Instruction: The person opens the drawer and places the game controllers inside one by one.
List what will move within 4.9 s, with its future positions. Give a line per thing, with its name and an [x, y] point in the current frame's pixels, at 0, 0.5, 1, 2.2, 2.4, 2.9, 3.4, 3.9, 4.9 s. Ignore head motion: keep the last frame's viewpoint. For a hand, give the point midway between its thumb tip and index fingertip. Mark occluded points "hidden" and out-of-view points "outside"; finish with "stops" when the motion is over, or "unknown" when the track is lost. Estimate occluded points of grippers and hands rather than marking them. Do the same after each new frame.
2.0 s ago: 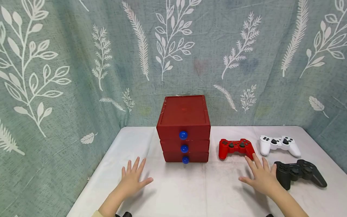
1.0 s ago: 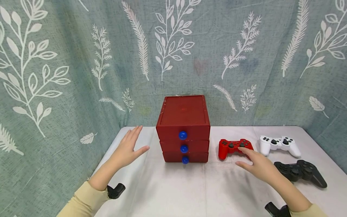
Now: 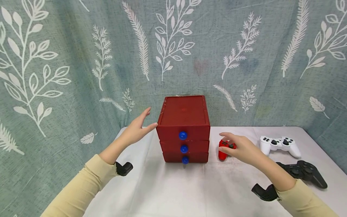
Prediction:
left hand: [148, 115] [154, 112] [158, 112] stops
right hand: [213, 142] [203, 140] [195, 142] [181, 137] [180, 136] [176, 136] [175, 135] [175, 137] [174, 143]

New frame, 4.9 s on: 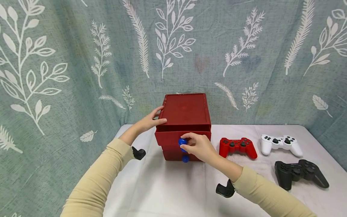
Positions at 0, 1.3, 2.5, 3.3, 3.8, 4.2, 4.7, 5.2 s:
red drawer with blue knob: [183, 138] [182, 145] [182, 151] stops
right hand: [174, 142] [174, 153] [173, 164] [174, 167] [178, 166] [185, 153] [203, 132] [217, 119]

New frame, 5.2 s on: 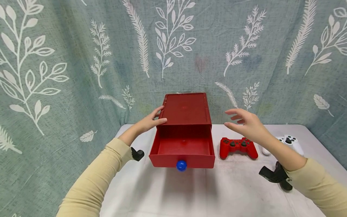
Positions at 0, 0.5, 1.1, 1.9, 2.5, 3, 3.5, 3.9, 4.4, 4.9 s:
red game controller: [239, 145] [239, 145] [239, 145] [239, 145] [239, 145] [236, 145] [236, 146] [234, 146] [233, 144] [236, 138]
right hand: [218, 119] [226, 115] [232, 121] [232, 131] [231, 138] [232, 143] [234, 143] [232, 144] [232, 141] [235, 136]

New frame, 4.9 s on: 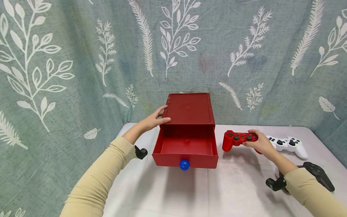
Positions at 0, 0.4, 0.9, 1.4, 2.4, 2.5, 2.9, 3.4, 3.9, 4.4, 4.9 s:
red game controller: [242, 138] [244, 130] [248, 120] [247, 112] [228, 110] [225, 110] [215, 110] [203, 114] [191, 123] [189, 127] [187, 134]
right hand: [238, 136] [240, 128] [243, 117] [243, 109] [224, 106] [221, 106] [212, 107] [199, 110] [189, 119] [187, 124] [185, 129]

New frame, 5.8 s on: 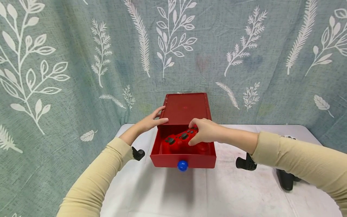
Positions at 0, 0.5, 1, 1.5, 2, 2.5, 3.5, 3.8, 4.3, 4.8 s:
right hand: [183, 136] [182, 141] [183, 145] [183, 145] [185, 141] [188, 137] [183, 165] [179, 168] [174, 168] [174, 164]

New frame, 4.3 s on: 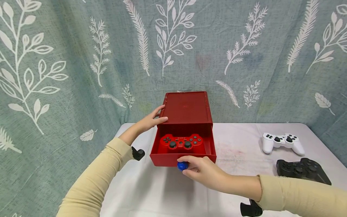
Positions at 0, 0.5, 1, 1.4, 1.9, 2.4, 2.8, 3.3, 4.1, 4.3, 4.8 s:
red drawer with blue knob: [183, 154] [183, 153] [183, 149] [183, 144] [184, 138] [184, 133] stops
right hand: [174, 167] [174, 164] [174, 159] [174, 152] [175, 143] [175, 136] [175, 133] [176, 133] [179, 146] stops

